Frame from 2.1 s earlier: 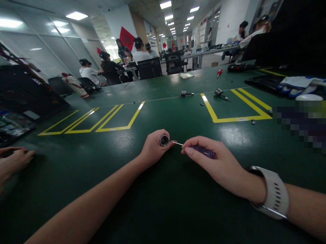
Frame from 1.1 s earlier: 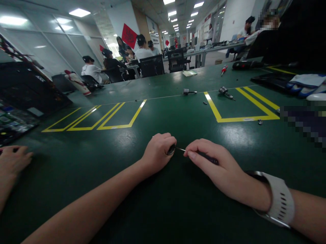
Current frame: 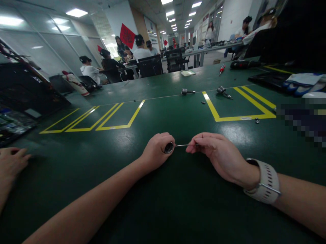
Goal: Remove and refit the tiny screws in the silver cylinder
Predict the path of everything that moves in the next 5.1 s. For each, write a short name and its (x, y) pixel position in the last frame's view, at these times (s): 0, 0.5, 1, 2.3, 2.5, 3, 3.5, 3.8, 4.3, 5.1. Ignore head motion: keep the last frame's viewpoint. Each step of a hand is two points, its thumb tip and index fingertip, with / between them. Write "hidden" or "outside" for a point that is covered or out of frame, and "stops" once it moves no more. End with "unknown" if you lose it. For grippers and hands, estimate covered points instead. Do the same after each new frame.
purple-handled screwdriver: (198, 145) (197, 146) (198, 146) (207, 146) (208, 145) (209, 143) (200, 158) (198, 147) stops
right hand: (194, 139)/(191, 145) (192, 141)/(188, 147) (196, 140)/(194, 147) (200, 142)/(199, 152) (200, 140)/(199, 150) (202, 139)/(200, 148) (189, 154)/(187, 164) (193, 143)/(191, 149) (194, 141)/(192, 148) (196, 141)/(194, 148)

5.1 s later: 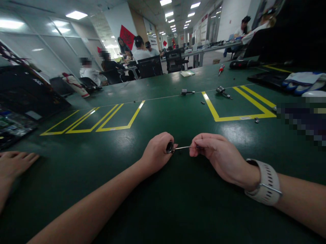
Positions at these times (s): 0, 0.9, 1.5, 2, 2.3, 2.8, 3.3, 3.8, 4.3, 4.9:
silver cylinder: (169, 147) (169, 149) (169, 148) (168, 149) (168, 147) (170, 149) (167, 147) (168, 145) (156, 133) (148, 129)
purple-handled screwdriver: (199, 146) (199, 155) (196, 146) (195, 145) (198, 151) (195, 143) (194, 144) (195, 144) (197, 144) (199, 188)
left hand: (174, 145)/(172, 147) (174, 147)/(173, 149) (171, 145)/(171, 148) (172, 145)/(172, 150) (170, 145)/(172, 147) (172, 146)/(173, 150) (173, 143)/(171, 148) (169, 143)/(170, 147) (163, 131)/(159, 131) (159, 126)/(152, 128)
right hand: (195, 141)/(194, 148) (188, 151)/(185, 160) (192, 143)/(187, 152) (191, 139)/(188, 146) (187, 149)/(183, 157) (192, 139)/(188, 146) (191, 138)/(185, 143) (191, 139)/(187, 145) (189, 145)/(185, 142) (198, 195)/(184, 196)

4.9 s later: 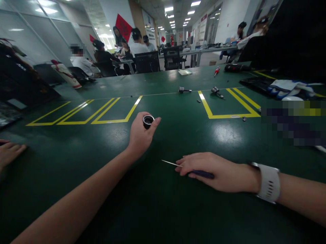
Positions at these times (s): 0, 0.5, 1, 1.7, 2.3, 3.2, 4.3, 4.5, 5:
silver cylinder: (148, 121) (171, 137) (181, 152) (190, 164) (189, 162) (186, 166) (188, 167) (188, 166) (190, 159)
purple-handled screwdriver: (193, 171) (200, 164) (227, 136) (229, 147) (242, 150) (235, 210) (231, 139) stops
left hand: (159, 119)/(152, 120) (187, 138)/(176, 135) (196, 158)/(192, 144) (197, 171)/(198, 156) (194, 170)/(193, 152) (191, 166)/(192, 156) (193, 169)/(193, 156) (194, 171)/(192, 155) (196, 163)/(193, 150)
right hand: (192, 176)/(180, 177) (196, 167)/(188, 168) (222, 131)/(217, 140) (216, 149)/(221, 160) (232, 151)/(225, 156) (213, 209)/(204, 206) (220, 139)/(224, 145) (218, 142)/(222, 147) (225, 133)/(227, 142)

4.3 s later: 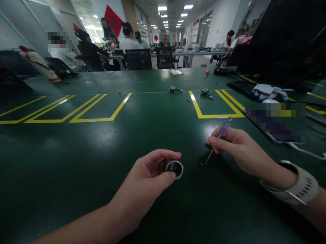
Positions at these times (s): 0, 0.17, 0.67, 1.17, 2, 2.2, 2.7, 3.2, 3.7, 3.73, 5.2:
silver cylinder: (175, 169) (175, 168) (177, 160) (177, 165) (173, 168) (169, 157) (169, 152) (175, 161) (177, 167) (177, 167) (174, 169)
purple-handled screwdriver: (219, 139) (219, 139) (218, 138) (229, 183) (229, 193) (223, 139) (218, 137) (219, 141) (232, 200) (230, 202) (222, 213)
tiny screw: (201, 164) (201, 164) (201, 164) (201, 164) (201, 164) (201, 164) (199, 163) (189, 162) hidden hidden hidden
left hand: (180, 171)/(181, 157) (181, 173)/(180, 156) (183, 165)/(181, 151) (184, 168)/(184, 156) (178, 164)/(182, 155) (178, 161)/(174, 147) (175, 154)/(173, 147) (181, 163)/(180, 150) (181, 170)/(183, 153) (181, 170)/(183, 153) (176, 165)/(185, 157)
right hand: (208, 139)/(211, 145) (206, 142)/(209, 147) (213, 133)/(214, 142) (206, 184)/(200, 184) (217, 180)/(211, 178) (213, 137)/(212, 143) (206, 139)/(207, 145) (213, 137)/(212, 146) (208, 199)/(201, 199) (207, 201)/(200, 201) (203, 206)/(195, 207)

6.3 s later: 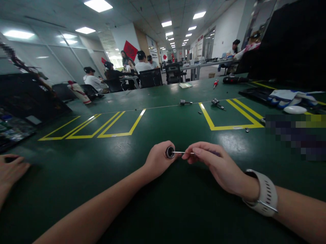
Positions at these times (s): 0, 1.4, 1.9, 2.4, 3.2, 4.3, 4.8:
silver cylinder: (170, 152) (175, 163) (171, 156) (171, 157) (171, 156) (170, 153) (171, 156)
purple-handled screwdriver: (200, 152) (204, 161) (198, 154) (198, 153) (197, 154) (200, 158) (197, 154)
left hand: (178, 154)/(174, 154) (175, 161)/(176, 163) (173, 155)/(174, 158) (174, 156)/(174, 159) (172, 157)/(174, 159) (178, 155)/(175, 155) (178, 153)/(173, 157)
right hand: (193, 150)/(185, 155) (195, 160)/(190, 170) (195, 152)/(189, 158) (195, 148)/(189, 155) (195, 149)/(190, 156) (193, 154)/(186, 161) (194, 149)/(188, 154)

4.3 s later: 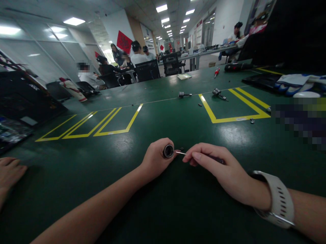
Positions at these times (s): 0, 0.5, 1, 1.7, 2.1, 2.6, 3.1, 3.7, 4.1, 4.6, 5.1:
purple-handled screwdriver: (201, 157) (197, 152) (196, 154) (199, 151) (204, 148) (205, 151) (205, 157) (213, 149) (202, 158) (200, 161) (194, 151)
right hand: (192, 153)/(185, 161) (193, 146)/(186, 152) (191, 149)/(185, 156) (197, 144)/(191, 151) (202, 142)/(199, 151) (199, 145)/(196, 155) (194, 151)/(193, 163) (206, 144)/(202, 154) (193, 157)/(189, 165) (186, 162)/(181, 166) (191, 148)/(185, 152)

